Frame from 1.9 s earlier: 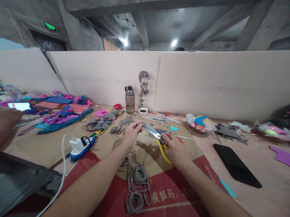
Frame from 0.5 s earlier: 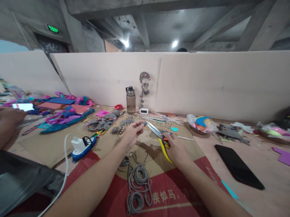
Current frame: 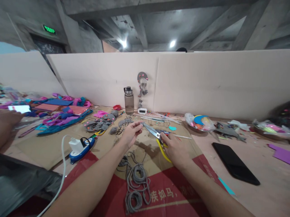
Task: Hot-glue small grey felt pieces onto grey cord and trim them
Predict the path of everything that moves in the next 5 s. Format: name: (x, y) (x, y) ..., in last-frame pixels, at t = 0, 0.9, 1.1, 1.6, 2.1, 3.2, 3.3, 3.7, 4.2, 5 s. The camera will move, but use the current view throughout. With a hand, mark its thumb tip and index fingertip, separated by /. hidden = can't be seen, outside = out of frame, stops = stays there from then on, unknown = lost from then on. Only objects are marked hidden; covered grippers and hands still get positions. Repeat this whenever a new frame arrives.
scissors with yellow and red handles: (160, 138) (170, 140) (170, 139) (168, 141) (163, 146) (157, 159) stops
small grey felt piece: (142, 124) (158, 137) (159, 137) (157, 136) (141, 127) (157, 137) stops
left hand: (143, 126)/(142, 122) (158, 141)/(156, 136) (158, 142)/(156, 135) (155, 136)/(154, 136) (143, 127)/(140, 126) (158, 140)/(158, 135) (158, 140)/(158, 135) (159, 142)/(157, 135) (157, 140)/(156, 134) (158, 141)/(157, 137)
right hand: (164, 143)/(160, 135) (161, 139)/(164, 131) (161, 139)/(164, 131) (160, 141)/(162, 132) (159, 145)/(160, 141) (160, 140)/(157, 138) (160, 140)/(157, 139) (161, 141)/(160, 143) (160, 141)/(158, 143) (160, 141)/(157, 140)

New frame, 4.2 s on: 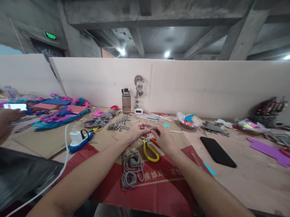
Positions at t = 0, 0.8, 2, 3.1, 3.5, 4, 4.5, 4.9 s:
small grey felt piece: (151, 128) (151, 129) (152, 130) (151, 129) (151, 130) (151, 129) (152, 130) (145, 125)
left hand: (151, 130)/(150, 126) (151, 131)/(151, 129) (151, 132)/(151, 129) (152, 131)/(151, 129) (152, 132)/(151, 129) (150, 128)/(149, 128) (152, 131)/(150, 130) (145, 126)/(144, 125)
right hand: (153, 131)/(151, 132) (153, 131)/(150, 130) (156, 129)/(155, 131) (154, 131)/(153, 132) (155, 131)/(155, 133) (156, 130)/(156, 130) (155, 132)/(154, 134) (163, 125)/(163, 127)

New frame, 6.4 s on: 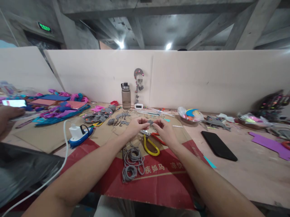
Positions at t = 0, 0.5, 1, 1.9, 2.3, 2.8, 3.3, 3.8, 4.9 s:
small grey felt piece: (151, 122) (152, 124) (153, 124) (152, 125) (152, 124) (152, 125) (152, 125) (151, 124) (141, 118)
left hand: (151, 125)/(149, 123) (153, 126)/(150, 125) (152, 124)/(149, 125) (151, 127)/(150, 128) (151, 128)/(150, 128) (151, 128)/(152, 128) (151, 128)/(151, 130) (151, 125)/(149, 128) (142, 117)/(140, 118)
right hand: (154, 124)/(153, 125) (154, 126)/(155, 126) (157, 124)/(156, 125) (156, 125)/(155, 126) (157, 126)/(156, 128) (156, 128)/(155, 130) (155, 127)/(154, 129) (154, 126)/(152, 125) (178, 114)/(177, 115)

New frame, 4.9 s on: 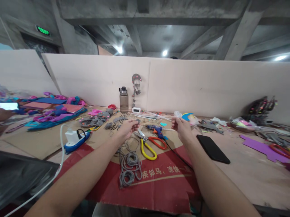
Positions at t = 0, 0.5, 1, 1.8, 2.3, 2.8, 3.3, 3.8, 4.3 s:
scissors with yellow and red handles: (148, 142) (148, 142) (148, 142) (154, 124) (162, 123) (151, 140) stops
small grey felt piece: (138, 122) (136, 120) (128, 115) (133, 118) (141, 122) (134, 115) (143, 121) (148, 127) (149, 129)
left hand: (139, 122)/(138, 123) (137, 121)/(136, 121) (128, 116)/(126, 116) (134, 118)/(132, 118) (142, 123)/(139, 124) (134, 115)/(132, 114) (144, 121)/(142, 123) (150, 127)/(147, 128) (151, 130)/(148, 130)
right hand: (174, 118)/(173, 119) (174, 124)/(173, 125) (150, 136)/(150, 134) (154, 131)/(157, 120) (154, 125)/(159, 120) (152, 144)/(150, 137) (154, 127)/(152, 127) (152, 128)/(151, 130) (154, 128)/(154, 131)

